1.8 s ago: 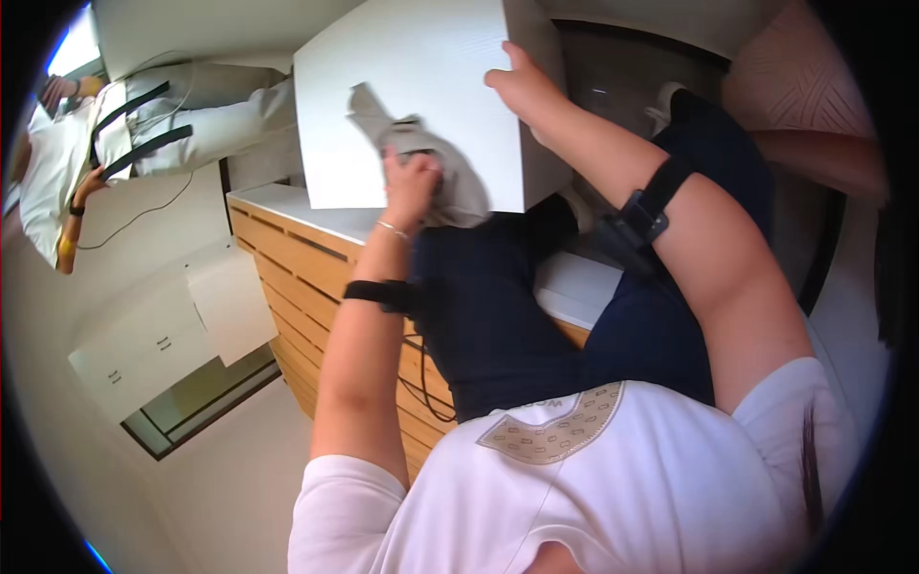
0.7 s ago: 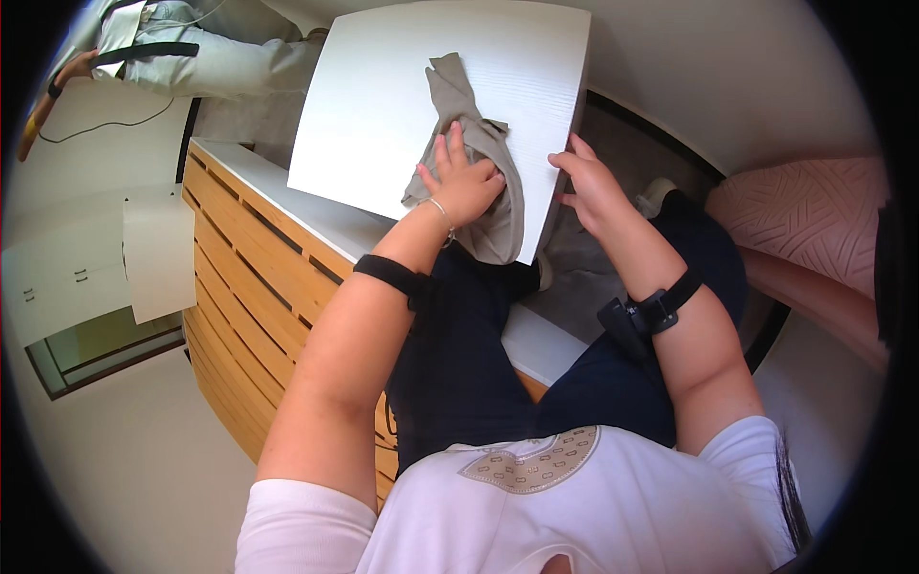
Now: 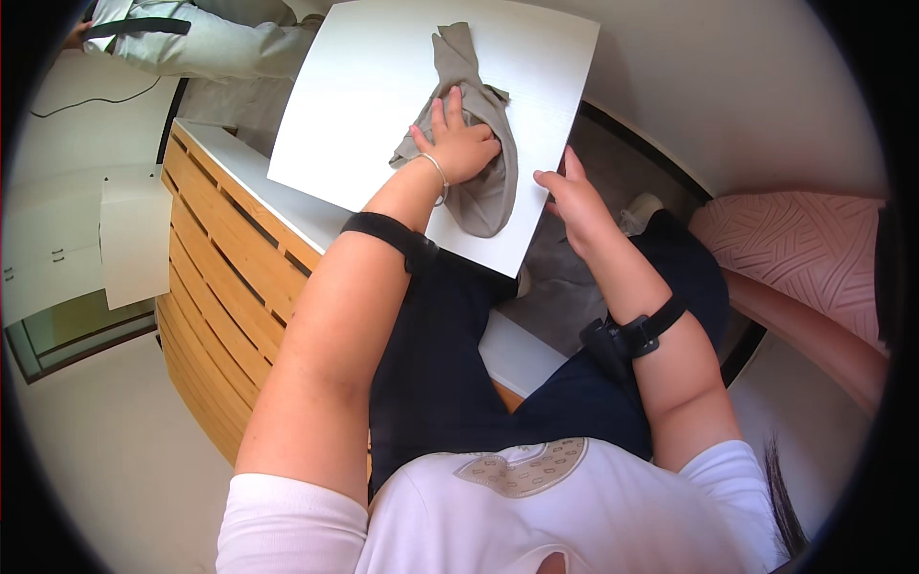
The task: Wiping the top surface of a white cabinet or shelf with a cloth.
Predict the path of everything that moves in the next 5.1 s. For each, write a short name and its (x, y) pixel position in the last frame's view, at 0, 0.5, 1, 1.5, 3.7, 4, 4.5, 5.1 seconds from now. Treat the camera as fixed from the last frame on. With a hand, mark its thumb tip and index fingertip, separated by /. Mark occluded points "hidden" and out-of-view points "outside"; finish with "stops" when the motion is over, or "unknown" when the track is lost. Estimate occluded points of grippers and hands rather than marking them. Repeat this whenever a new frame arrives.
gray cloth: (467, 132) (475, 113) (408, 118) (400, 197) (489, 155) (477, 143) (486, 312) (346, 234)
left hand: (494, 147)/(487, 149) (484, 111)/(485, 110) (403, 112)/(403, 109) (413, 198)/(412, 192) (484, 132)/(478, 130) (471, 128)/(467, 127) (468, 331)/(464, 325) (332, 248)/(330, 246)
right hand: (538, 171)/(551, 140) (533, 254)/(555, 215) (547, 285)/(565, 244) (548, 272)/(571, 233) (540, 293)/(569, 256) (552, 292)/(549, 258) (546, 284)/(540, 254) (560, 284)/(552, 256)

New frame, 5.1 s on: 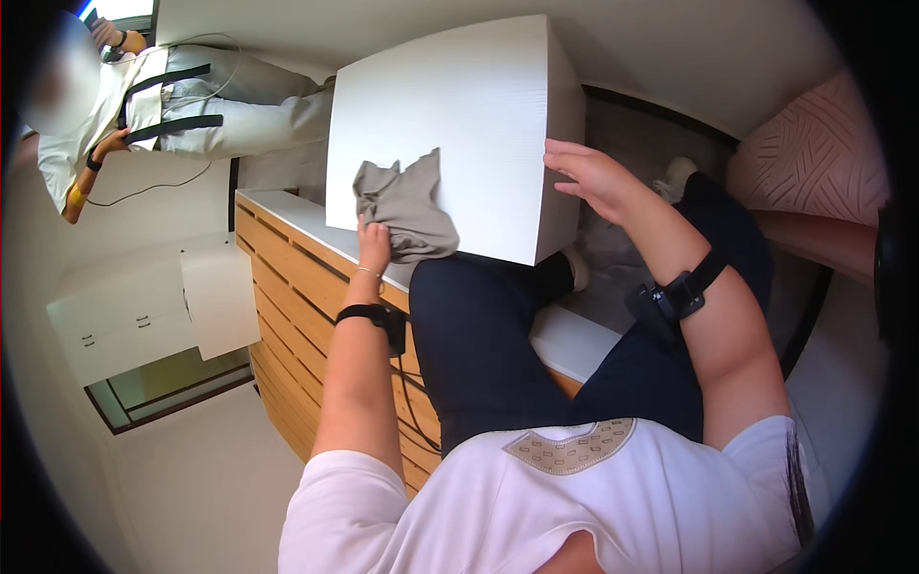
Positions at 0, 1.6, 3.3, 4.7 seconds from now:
gray cloth: (405, 210) (532, 149) outside (460, 32)
left hand: (396, 223)/(395, 224) (535, 196)/(532, 195) (471, 7)/(468, 11) (459, 6)/(459, 7)
right hand: (554, 156)/(553, 148) (537, 112)/(537, 123) outside (512, 76)/(534, 43)

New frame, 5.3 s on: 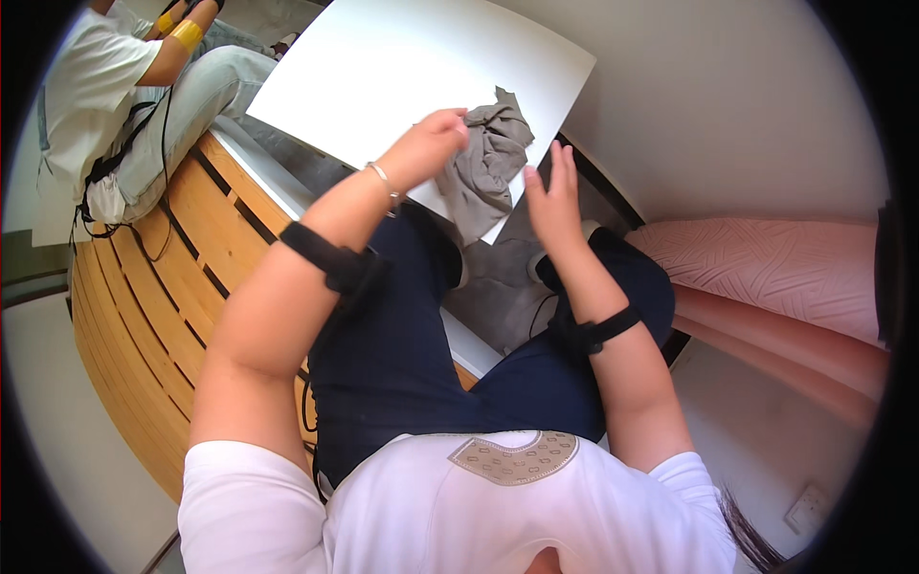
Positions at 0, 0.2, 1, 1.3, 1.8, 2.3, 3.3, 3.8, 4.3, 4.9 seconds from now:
gray cloth: (485, 158) (479, 151) (483, 152) (483, 152) (483, 152) (483, 152) (410, 111) (344, 88) (322, 131) (332, 124)
small white cabinet: (428, 89) (428, 89) (427, 111) (429, 110) (431, 112) (430, 117) (425, 123) stops
left hand: (465, 131)/(471, 141) (338, 107)/(339, 117) (265, 108)/(266, 117) (269, 114)/(272, 120) (292, 116)/(295, 121) (303, 120)/(305, 126) (268, 139)/(276, 138) (307, 147)/(309, 140) (293, 150)/(299, 147) (290, 145)/(290, 145)
right hand: (526, 171)/(559, 143) (479, 169)/(508, 129) (562, 56)/(586, 36) (561, 56)/(586, 39) (574, 74)/(600, 57) (583, 108)/(601, 86) (410, 140)/(409, 99) (332, 96)/(338, 68) (349, 157)/(326, 134) (345, 157)/(329, 129)

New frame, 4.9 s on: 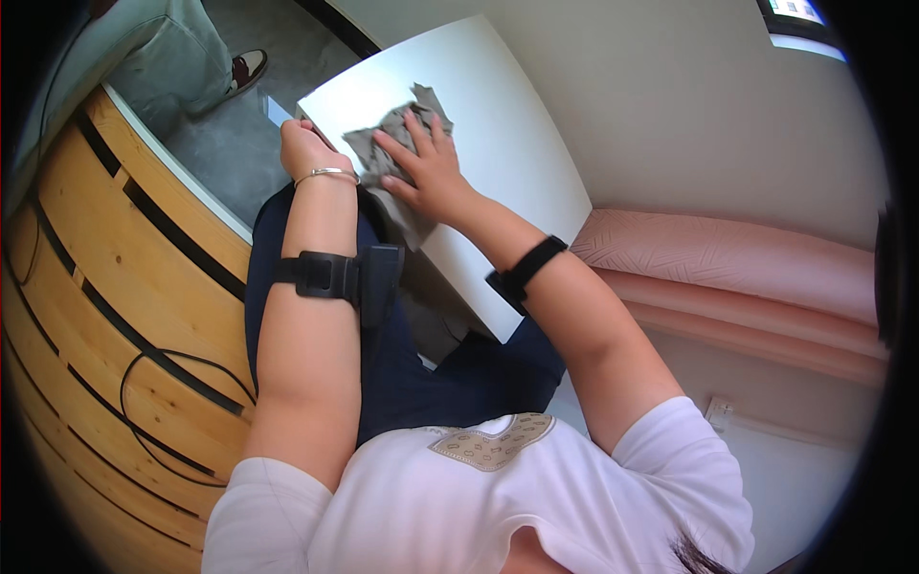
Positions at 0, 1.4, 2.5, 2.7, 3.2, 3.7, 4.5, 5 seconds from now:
gray cloth: (405, 151) (475, 50) (521, 277) (489, 311) (475, 313) (513, 262) (556, 202) (509, 251)
left hand: (299, 122)/(304, 126) (316, 123)/(322, 128) (312, 102)/(318, 105) (312, 99)/(320, 101) (304, 107)/(310, 106) (301, 110)/(309, 109) (298, 119)/(305, 115) (301, 112)/(311, 101)
right hand: (386, 184)/(377, 139) (459, 29)/(483, 18) (506, 268)/(537, 250) (461, 314)/(500, 284) (449, 314)/(483, 283) unknown

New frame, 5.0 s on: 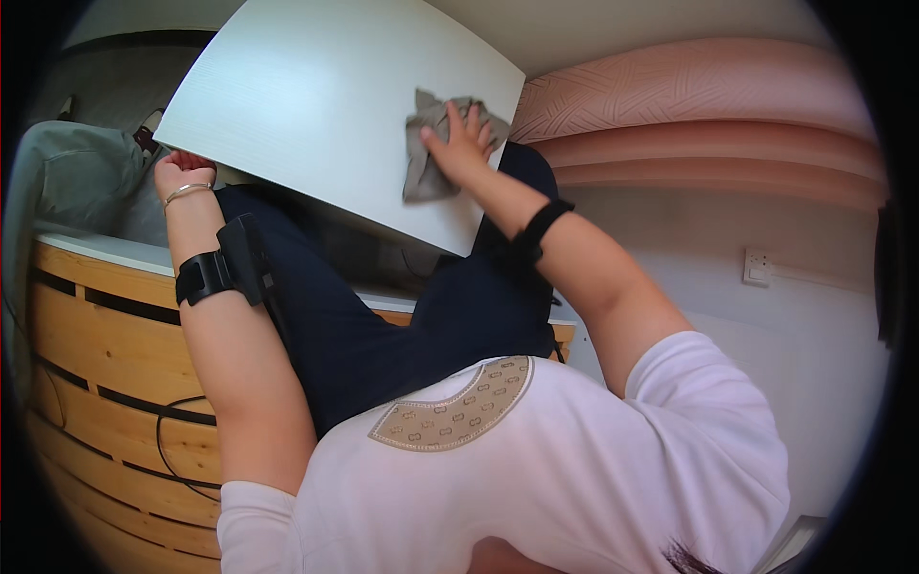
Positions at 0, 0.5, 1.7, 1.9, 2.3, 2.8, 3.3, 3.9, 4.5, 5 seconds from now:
gray cloth: (448, 143) (412, 239) (422, 30) (439, 44) (482, 115) (422, 237) (398, 217) (338, 175) (466, 71) (467, 53)
left hand: (177, 155)/(178, 140) (176, 159)/(175, 152) (175, 161)/(176, 160) (172, 170)/(172, 169) (175, 161)/(176, 151) (169, 160)/(170, 153) (171, 154)/(174, 147) (174, 161)/(175, 154) stops
right hand: (420, 135)/(449, 103) (390, 257)/(399, 206) outside (436, 11)/(450, 6) (482, 89)/(508, 81) (398, 281)/(408, 219) (387, 261)/(373, 209) (332, 212)/(315, 162) (462, 48)/(480, 33) (473, 31)/(490, 25)

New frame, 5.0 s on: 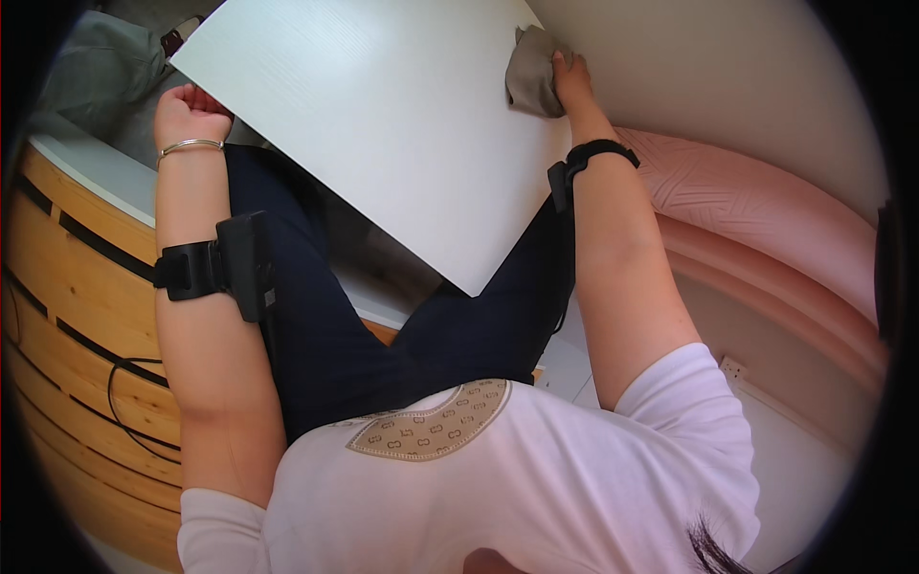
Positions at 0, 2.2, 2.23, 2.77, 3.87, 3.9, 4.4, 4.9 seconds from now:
gray cloth: (538, 72) (454, 4) (450, 3) (362, 115) (253, 40) (257, 35) outside (473, 2)
left hand: (187, 92)/(191, 82) (207, 95)/(210, 101) (207, 96)/(210, 102) (210, 92)/(214, 95) (206, 89)/(215, 90) (208, 90)/(216, 93) (204, 93)/(211, 102) (206, 84)/(213, 92)
right hand: (555, 53)/(572, 52) outside outside (342, 112)/(362, 61) (228, 30)/outside (236, 21)/outside outside outside

